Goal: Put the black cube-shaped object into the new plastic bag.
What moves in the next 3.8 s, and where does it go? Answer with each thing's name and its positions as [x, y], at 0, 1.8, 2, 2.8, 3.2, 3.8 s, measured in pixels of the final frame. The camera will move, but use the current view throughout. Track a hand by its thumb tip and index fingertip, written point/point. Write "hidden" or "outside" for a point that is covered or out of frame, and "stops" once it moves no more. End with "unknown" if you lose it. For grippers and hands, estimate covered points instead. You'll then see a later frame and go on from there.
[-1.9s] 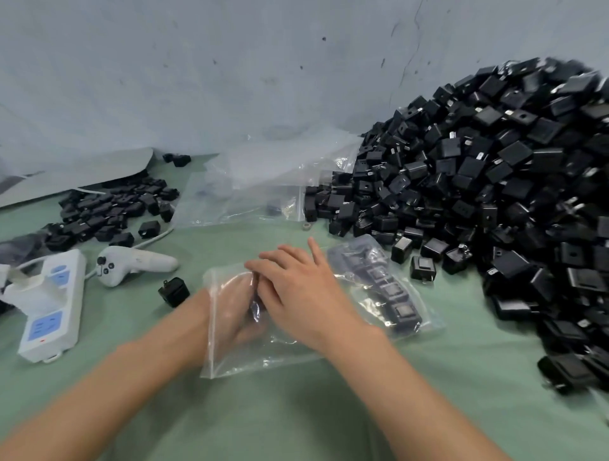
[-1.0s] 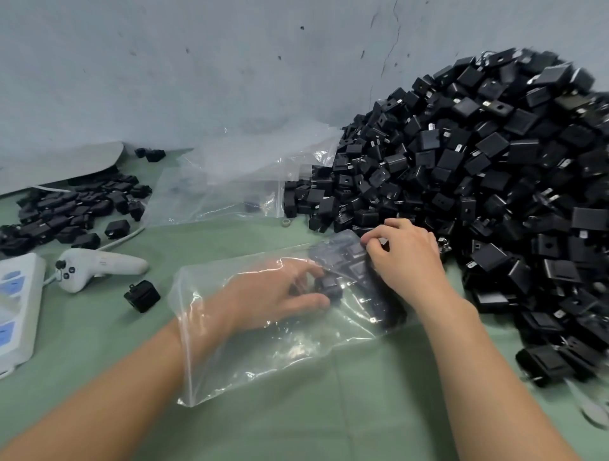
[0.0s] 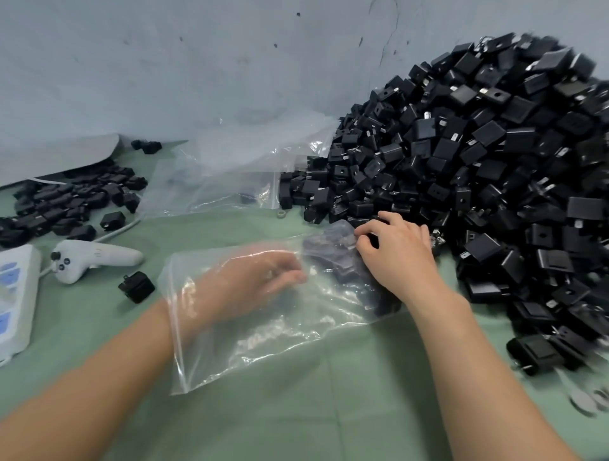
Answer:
clear zip bag with chargers: [281, 302] [290, 300] [262, 316] [266, 313] [270, 310] [264, 303]
black cube charger: hidden hidden [282, 306] [315, 292] [336, 284] hidden
right hand: [364, 234]/[352, 232] [151, 298]/[136, 276] [242, 212]/[227, 193] [360, 241]/[333, 232] [359, 238]/[332, 233] [322, 250]/[311, 240]

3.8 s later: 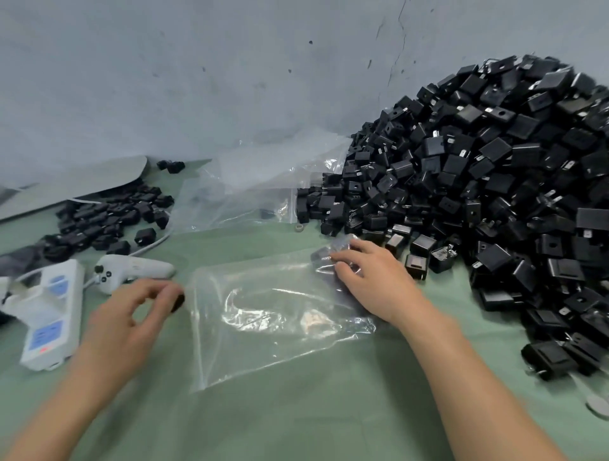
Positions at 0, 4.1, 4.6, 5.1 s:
clear zip bag with chargers: [285, 312] [309, 305] [284, 320] [281, 309]
right hand: [339, 261]/[327, 252] [185, 297]/[185, 301] [332, 227]/[320, 212] [340, 249]/[338, 237]

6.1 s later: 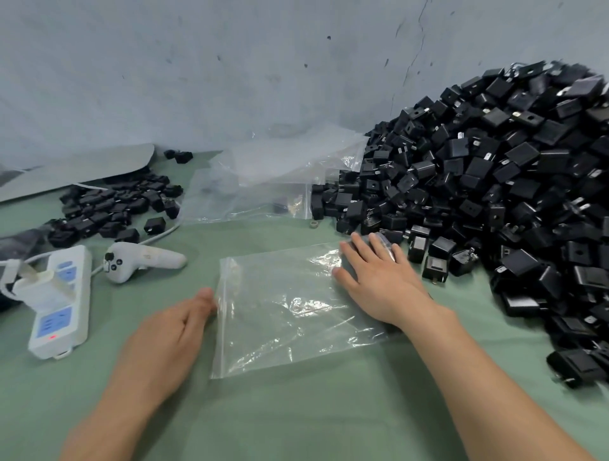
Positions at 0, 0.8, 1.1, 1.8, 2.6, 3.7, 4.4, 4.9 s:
clear zip bag with chargers: [304, 306] [314, 314] stops
handful of black chargers: hidden hidden hidden hidden [385, 191] [362, 212] [345, 188] [379, 223]
left hand: [205, 292]/[221, 304] [252, 246]/[257, 233] [388, 226]/[369, 185] [402, 233]/[386, 199] [390, 204]/[383, 179] [367, 222]/[362, 204] [361, 190]/[358, 174] [418, 240]/[393, 186]
right hand: [337, 264]/[343, 237] [401, 222]/[396, 206] [428, 218]/[421, 203] [447, 201]/[439, 184] [486, 204]/[481, 185] [420, 244]/[421, 221] [426, 194]/[423, 176] [386, 208]/[365, 203]

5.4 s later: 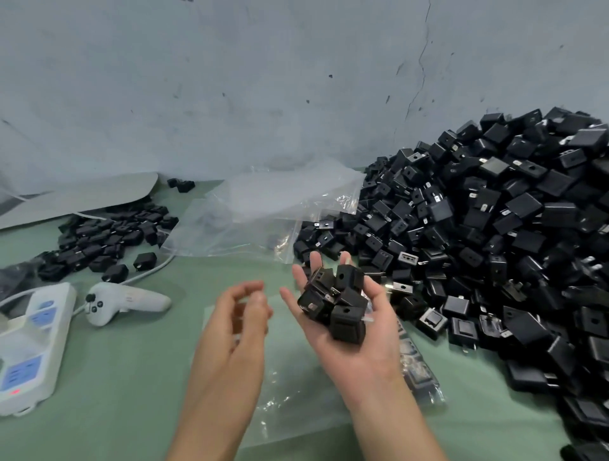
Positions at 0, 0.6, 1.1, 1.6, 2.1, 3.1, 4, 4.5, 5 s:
clear zip bag with chargers: [300, 366] [300, 366] [305, 361] [297, 361] [296, 365] [311, 358] [295, 366] [286, 364] [285, 359]
handful of black chargers: [335, 301] [350, 306] [388, 300] [378, 296] [381, 300] [374, 312] [396, 329] [388, 294] [382, 285]
black cube charger: hidden [166, 324] [216, 349] [260, 334] [289, 327] hidden hidden hidden hidden
black cube charger: hidden hidden hidden hidden hidden hidden [157, 345] [240, 329] [242, 340]
black cube charger: hidden hidden hidden hidden hidden hidden [407, 341] [398, 303] [392, 292]
left hand: [261, 298]/[270, 279] [184, 330]/[160, 312] [214, 366]/[211, 347] [247, 358]/[257, 332] [269, 361]/[287, 344] [245, 314]/[266, 319] [140, 328]/[145, 322] [215, 359]/[226, 327] [248, 362]/[259, 335]
right hand: [342, 285]/[329, 261] [362, 275]/[345, 260] [390, 278]/[376, 264] [382, 272]/[367, 260] [385, 276]/[370, 263] [383, 286]/[370, 272] [395, 306]/[383, 297] [391, 275]/[377, 264] [387, 270]/[374, 258]

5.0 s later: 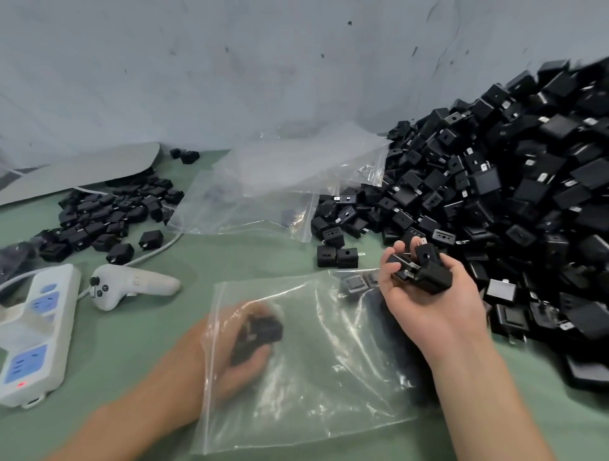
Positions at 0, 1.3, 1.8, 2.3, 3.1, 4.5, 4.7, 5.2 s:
clear zip bag with chargers: [319, 359] [331, 350] [342, 393] [342, 393] [316, 375] [330, 369] [335, 404] [335, 404]
handful of black chargers: [422, 269] [428, 272] [399, 278] [368, 291] [409, 275] [415, 276] [399, 273] hidden
black cube charger: [434, 278] [440, 281] [407, 289] [341, 306] [246, 348] hidden hidden hidden
black cube charger: hidden hidden hidden hidden [399, 282] [403, 281] [389, 282] [293, 313]
black cube charger: hidden hidden hidden hidden [417, 269] [424, 272] [406, 265] [325, 349]
left hand: [272, 354]/[283, 325] [356, 311]/[329, 315] [173, 270]/[189, 269] [352, 315]/[340, 294] [245, 364]/[251, 334] [318, 328]/[319, 332] [206, 304]/[219, 317] [271, 317]/[285, 287]
right hand: [427, 252]/[413, 238] [433, 258]/[421, 243] [419, 256]/[398, 240] [373, 269]/[351, 264] [421, 255]/[398, 250] [424, 258]/[404, 250] [409, 253]/[385, 251] [300, 298]/[269, 284]

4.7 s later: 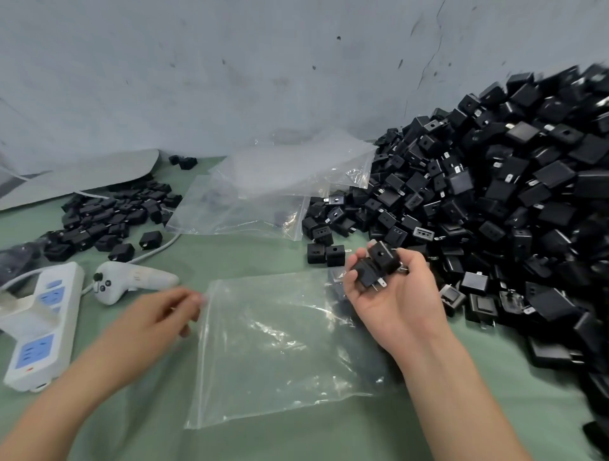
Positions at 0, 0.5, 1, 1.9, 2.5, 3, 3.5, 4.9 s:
clear zip bag with chargers: [300, 342] [300, 342] [300, 342] [304, 350] [316, 344] [309, 347] [309, 348] [323, 353]
black cube charger: [368, 273] [276, 294] [239, 318] [233, 359] [299, 339] [322, 349] [332, 337] hidden
black cube charger: [383, 257] [304, 325] [278, 345] [379, 259] [368, 277] [368, 279] [368, 279] [206, 288]
left hand: [200, 295]/[212, 307] [256, 296]/[270, 272] [235, 331]/[229, 313] [228, 378]/[235, 349] [292, 355]/[296, 329] [313, 358]/[322, 334] [355, 354]/[315, 345] [190, 296]/[207, 278]
right hand: [386, 246]/[364, 244] [281, 280]/[256, 270] [240, 312]/[222, 291] [360, 259]/[367, 237] [351, 281]/[351, 260] [354, 282]/[351, 260] [352, 281]/[351, 260] [193, 335]/[203, 246]

